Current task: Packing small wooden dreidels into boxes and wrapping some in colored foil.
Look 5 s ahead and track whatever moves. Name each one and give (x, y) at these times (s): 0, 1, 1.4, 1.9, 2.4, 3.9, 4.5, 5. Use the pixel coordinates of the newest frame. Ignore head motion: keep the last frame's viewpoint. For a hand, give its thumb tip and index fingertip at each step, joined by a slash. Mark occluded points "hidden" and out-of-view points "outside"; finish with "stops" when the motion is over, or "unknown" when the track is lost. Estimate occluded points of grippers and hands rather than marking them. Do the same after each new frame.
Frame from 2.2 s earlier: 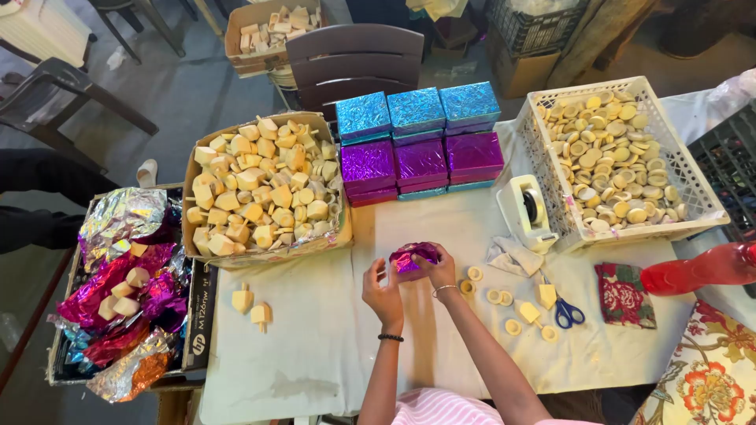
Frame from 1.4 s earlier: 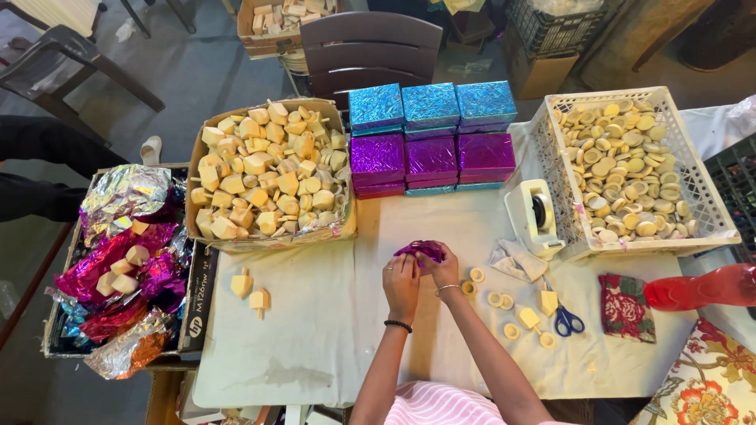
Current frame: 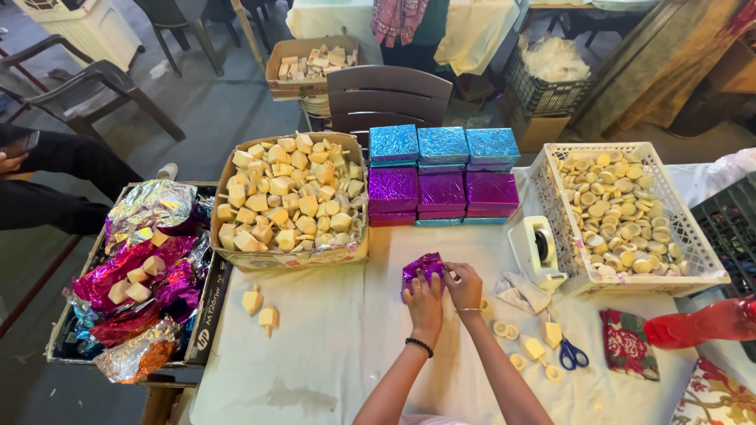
purple foil-wrapped box: (423, 273) (423, 288) (427, 286) (428, 284) (421, 286) (414, 287) (419, 282) (418, 276)
left hand: (434, 291)/(433, 271) (412, 265)/(412, 274) (409, 265)/(406, 270) (405, 263)/(407, 266) (412, 258)/(403, 267) (401, 273)/(396, 266) (417, 300)/(415, 279) (426, 306)/(422, 276)
right hand: (444, 270)/(445, 260) (428, 254)/(436, 275) (420, 266)/(435, 276) (424, 263)/(434, 271) (426, 261)/(430, 267) (421, 275)/(419, 265) (425, 272)/(428, 267) (438, 270)/(424, 265)

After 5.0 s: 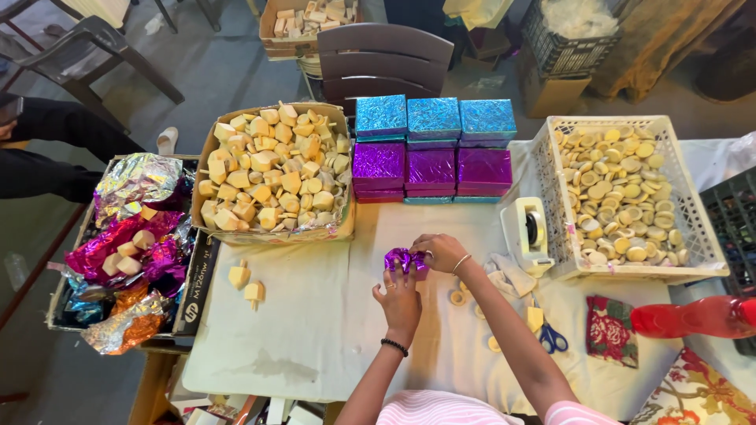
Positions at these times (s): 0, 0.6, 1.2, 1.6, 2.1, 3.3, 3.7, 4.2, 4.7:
purple foil-wrapped box: (406, 263) (405, 264) (400, 266) (399, 269) (402, 277) (430, 274) (434, 273) (430, 278) (434, 280)
left hand: (414, 293)/(410, 263) (413, 293)/(410, 264) (408, 291)/(407, 268) (410, 293)/(406, 267) (384, 267)/(379, 251) (419, 264)/(418, 259) (421, 262)/(418, 258) (420, 273)/(414, 267) (426, 273)/(424, 267)
right hand: (426, 257)/(412, 252) (418, 259)/(412, 248) (412, 262)/(408, 258) (415, 271)/(404, 260) (415, 274)/(405, 264) (441, 265)/(436, 255) (443, 262)/(434, 256) (436, 272)/(433, 264) (438, 270)/(436, 267)

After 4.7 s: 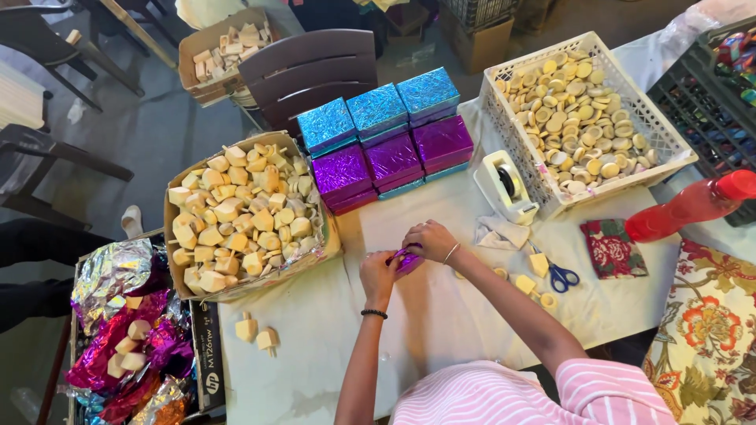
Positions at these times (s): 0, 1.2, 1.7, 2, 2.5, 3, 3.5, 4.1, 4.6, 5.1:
purple foil-wrapped box: (408, 261) (405, 259) (399, 257) (396, 254) (397, 254) (396, 253) (395, 255) (390, 255) stops
left hand: (398, 257)/(395, 252) (388, 263)/(389, 256) (390, 273)/(389, 258) (389, 269)/(387, 264) (386, 270)/(385, 258) (388, 267)/(385, 257) (383, 269)/(381, 258) (378, 271)/(380, 261) (380, 271)/(380, 264) (380, 274)/(369, 257)
right hand: (409, 251)/(406, 248) (408, 252)/(397, 249) (414, 254)/(402, 249) (471, 227)/(462, 222) (519, 206)/(523, 204) (521, 213)/(523, 215) (431, 256)/(428, 220) (387, 256)/(395, 216) (390, 253)/(396, 227) (399, 260)/(393, 240)

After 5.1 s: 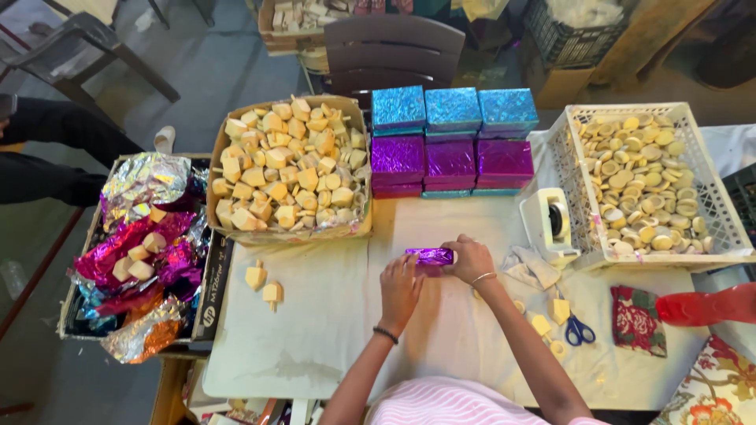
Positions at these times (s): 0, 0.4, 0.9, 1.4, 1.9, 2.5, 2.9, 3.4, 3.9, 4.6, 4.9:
purple foil-wrapped box: (430, 259) (444, 151) (468, 153) stops
white wiping cloth: (530, 267) (530, 267) (530, 267) (530, 267) (529, 262) (460, 283) (444, 288) (447, 300) (449, 296) (449, 294) (454, 292)
printed cardboard box lid: hidden hidden hidden outside outside outside outside outside (300, 403) (353, 283) (340, 279)
white cardboard box tray: hidden hidden hidden hidden hidden hidden hidden hidden (299, 409) (359, 287) (351, 294)
left hand: (425, 276)/(419, 255) (404, 321)/(396, 301) (402, 326)/(394, 306) (404, 333)/(398, 312) (411, 351)/(403, 329) (350, 395)/(330, 387) outside outside (323, 417)/(288, 401) (368, 302)/(337, 275) (363, 294)/(324, 276)
right hand: (445, 267)/(443, 246) (441, 167)/(455, 144) (435, 212)/(439, 176) (476, 308)/(468, 287) (534, 268)/(530, 262) (473, 284)/(470, 271) (457, 287)/(459, 275) (461, 297)/(461, 283) (459, 299)/(458, 285) stops

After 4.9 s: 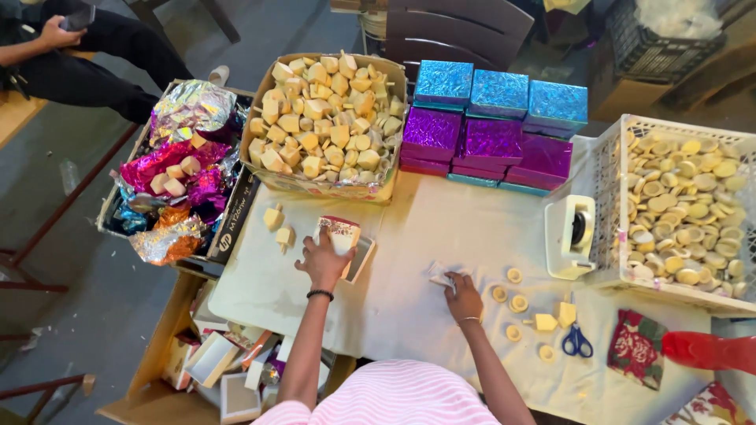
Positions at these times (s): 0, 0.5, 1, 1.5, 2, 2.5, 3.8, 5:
white wiping cloth: (443, 275) (424, 243) (427, 254) (423, 273) (408, 303) (372, 317) (316, 294) (431, 254)
printed cardboard box lid: (338, 237) (368, 237) (413, 238) (405, 241) (394, 264) (357, 272) (283, 312) (420, 214)
left hand: (357, 257)/(324, 231) (336, 232)/(372, 226) (385, 229)/(419, 231) (378, 233)/(408, 234) (372, 260)/(395, 261) (338, 273)/(362, 267) (285, 325)/(276, 308) (408, 212)/(398, 194)
right hand: (448, 287)/(447, 273) (427, 258)/(426, 257) (433, 261)/(422, 247) (410, 285)/(432, 285) (385, 280)/(387, 273) (352, 290)/(354, 292) (329, 272)/(321, 267) (431, 243)/(431, 226)

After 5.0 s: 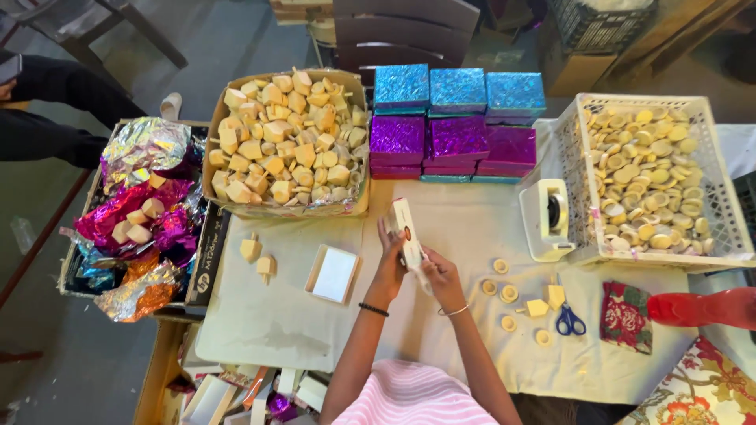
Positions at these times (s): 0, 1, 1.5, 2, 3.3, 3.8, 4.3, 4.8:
white wiping cloth: (425, 272) (435, 260) (422, 272) (430, 273) (456, 263) (437, 246) (429, 278) (449, 248)
printed cardboard box lid: (408, 234) (420, 266) (408, 248) (435, 249) (444, 274) (427, 280) (417, 262) (425, 282)
left hand: (396, 234)/(382, 216) (408, 259)/(427, 257) (399, 246)/(404, 233) (413, 244)/(434, 248) (438, 264)/(437, 242) (415, 273)/(433, 274) (413, 258)/(412, 233) (418, 283)/(411, 250)
right hand: (422, 260)/(419, 243) (428, 259)/(430, 249) (414, 279)/(408, 271) (426, 267)/(426, 260) (456, 253)/(450, 247) (439, 261)/(440, 255) (420, 286)/(422, 278) (453, 262)/(455, 250)

